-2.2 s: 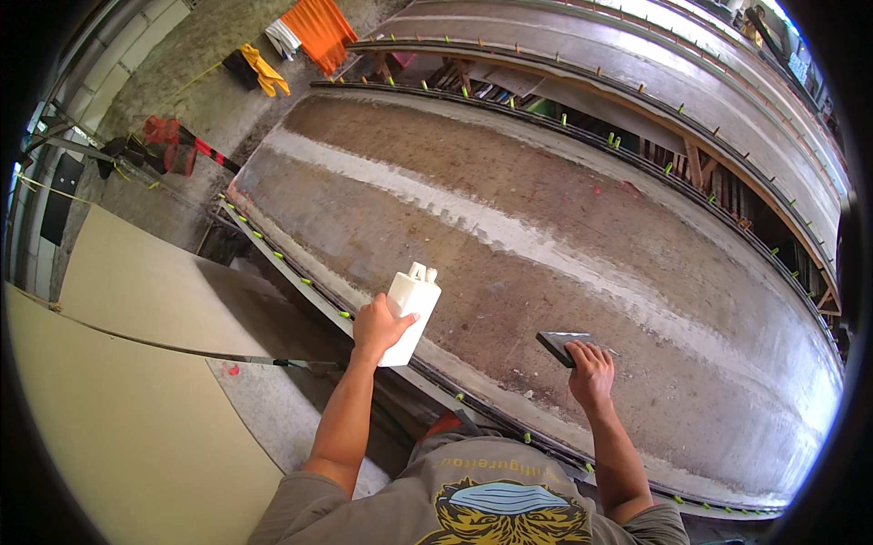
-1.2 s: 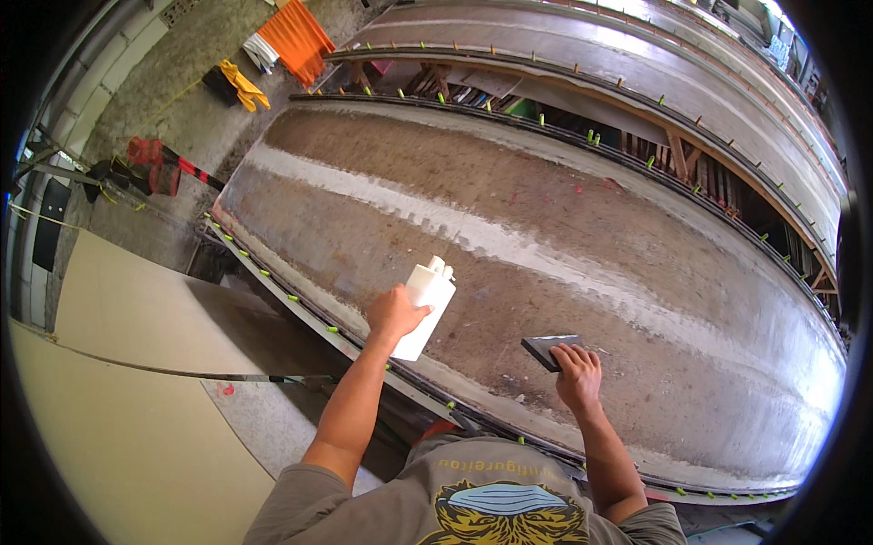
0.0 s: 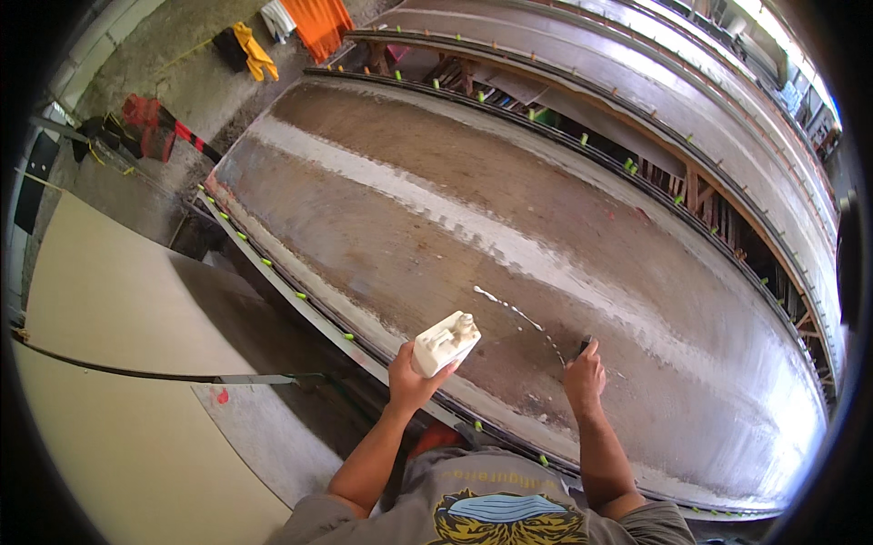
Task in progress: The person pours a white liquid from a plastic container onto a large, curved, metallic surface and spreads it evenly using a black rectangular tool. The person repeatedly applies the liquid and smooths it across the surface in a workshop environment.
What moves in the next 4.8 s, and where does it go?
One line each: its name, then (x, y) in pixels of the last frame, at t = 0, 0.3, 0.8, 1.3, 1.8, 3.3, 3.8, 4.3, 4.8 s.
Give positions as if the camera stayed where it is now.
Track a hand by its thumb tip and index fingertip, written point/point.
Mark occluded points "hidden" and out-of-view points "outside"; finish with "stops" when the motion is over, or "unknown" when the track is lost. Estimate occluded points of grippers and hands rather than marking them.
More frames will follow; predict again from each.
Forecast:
white plastic jug: (446, 345) (381, 336) (363, 329) (377, 325) (393, 316) (423, 362) (359, 368) (345, 372) (353, 367)
black rectangular spreader: (580, 352) (524, 306) (403, 225) (418, 236) (454, 242) (470, 250) (429, 236) (390, 281) (392, 295)
left hand: (453, 364)/(429, 341) (393, 353)/(370, 337) (377, 344)/(353, 328) (389, 338)/(368, 326) (405, 332)/(380, 318) (439, 376)/(410, 363) (377, 378)/(345, 368) (362, 377)/(336, 372) (370, 375)/(344, 366)
right hand: (574, 361)/(595, 340) (497, 313)/(510, 298) (413, 244)/(399, 224) (445, 252)/(415, 249) (473, 256)/(448, 250) (476, 273)/(471, 254) (423, 255)/(416, 238) (390, 292)/(379, 277) (403, 309)/(384, 299)

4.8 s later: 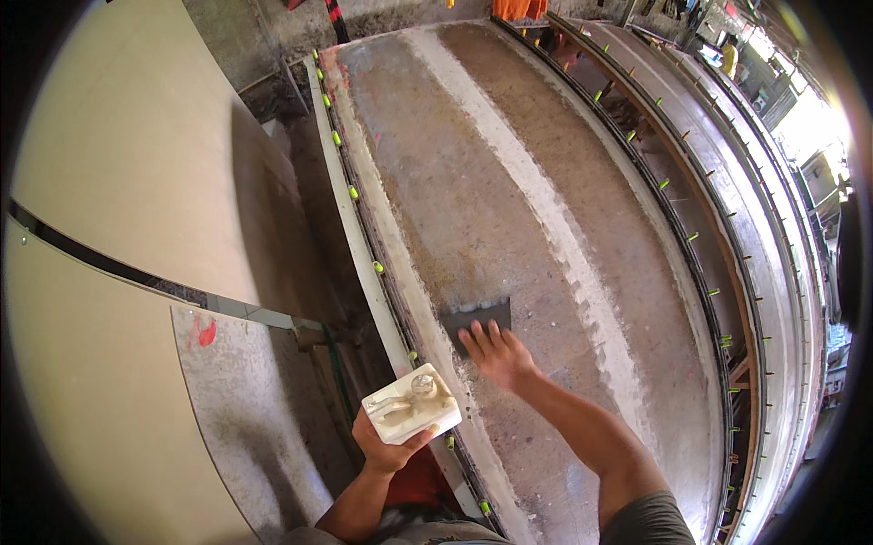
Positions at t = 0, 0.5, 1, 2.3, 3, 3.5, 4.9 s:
white plastic jug: (411, 406) (412, 413) (413, 410) (415, 412) (417, 412) (489, 422) (532, 501)
black rectangular spreader: (476, 324) (458, 307) (458, 263) (499, 388) (559, 352) (578, 436) (620, 515)
left hand: (431, 431)/(396, 394) (434, 435)/(395, 399) (433, 434)/(397, 402) (433, 433)/(391, 393) (436, 433)/(393, 393) (485, 447)/(469, 410) (513, 505)/(531, 493)
right hand: (478, 346)/(466, 324) (454, 316)/(453, 294) (454, 291)/(450, 266) (503, 412)/(492, 393) (537, 378)/(545, 359) (571, 459)/(581, 442) (610, 526)/(621, 518)

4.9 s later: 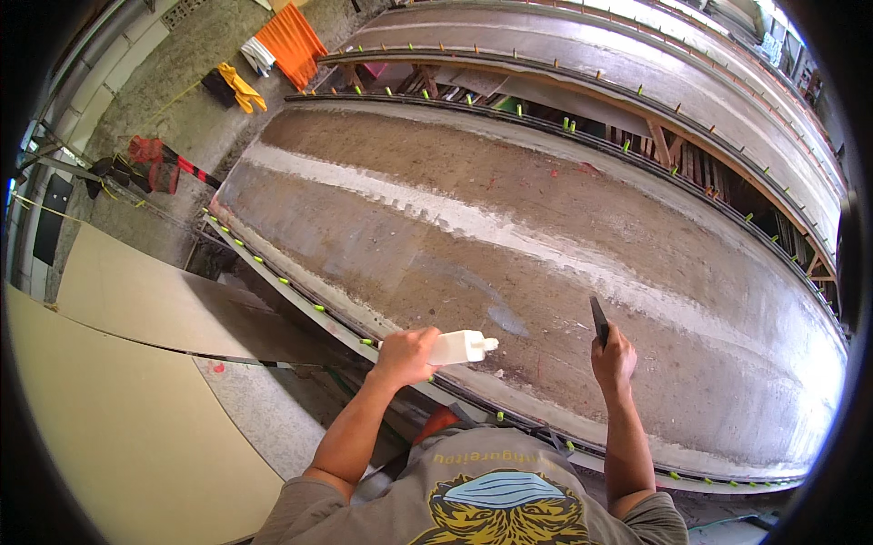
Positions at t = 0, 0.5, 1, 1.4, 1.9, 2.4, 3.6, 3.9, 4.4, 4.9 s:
white plastic jug: (450, 349) (437, 339) (376, 315) (453, 291) (447, 259) (375, 280) (327, 309) (329, 317) (344, 324) (345, 316)
black rectangular spreader: (600, 322) (607, 325) (598, 321) (610, 327) (625, 337) (553, 302) (403, 242) (428, 266) (451, 251) (462, 263)
left hand: (440, 361)/(434, 340) (427, 352)/(420, 332) (375, 326)/(363, 309) (446, 304)/(439, 283) (442, 273)/(433, 252) (381, 288)/(363, 275) (338, 320)/(318, 307) (341, 326)/(320, 314) (353, 334)/(334, 324) (355, 326)/(334, 315)
right hand: (602, 338)/(607, 323) (607, 342)/(613, 328) (599, 339)/(605, 323) (610, 343)/(617, 329) (621, 356)/(630, 341) (533, 302)/(548, 287) (409, 264)/(395, 250) (429, 286)/(413, 273) (474, 261)/(451, 258) (484, 277)/(461, 269)

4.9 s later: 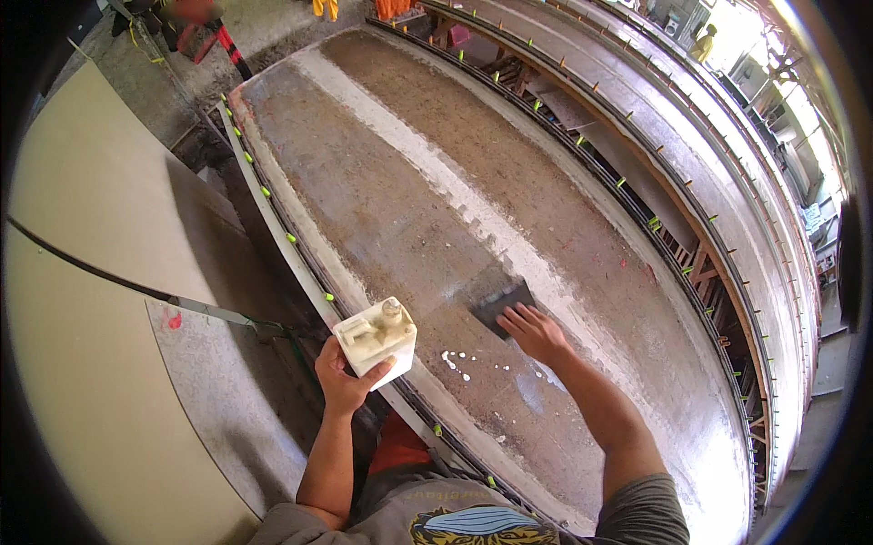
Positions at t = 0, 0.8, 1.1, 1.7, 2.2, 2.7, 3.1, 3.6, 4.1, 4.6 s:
white plastic jug: (378, 341) (325, 332) (311, 327) (305, 320) (321, 324) (350, 350) (364, 378) (343, 354) (344, 358) (379, 404)
black rectangular spreader: (503, 308) (464, 271) (415, 311) (393, 272) (462, 332) (461, 323) (491, 395) (442, 343) (484, 377) (440, 334)
left hand: (389, 361)/(361, 332) (339, 349)/(306, 319) (326, 343)/(293, 314) (319, 334)/(287, 309) (335, 338)/(303, 310) (365, 365)/(330, 335) (381, 393)/(343, 363) (359, 371)/(324, 342) (359, 371)/(324, 344) (394, 418)/(358, 393)
right hand: (517, 332)/(500, 315) (458, 289)/(467, 278) (412, 320)/(413, 302) (401, 288)/(390, 266) (483, 352)/(463, 337) (469, 346)/(455, 325) (509, 417)/(492, 401) (443, 368)/(435, 345) (501, 396)/(485, 385) (445, 350)/(430, 338)

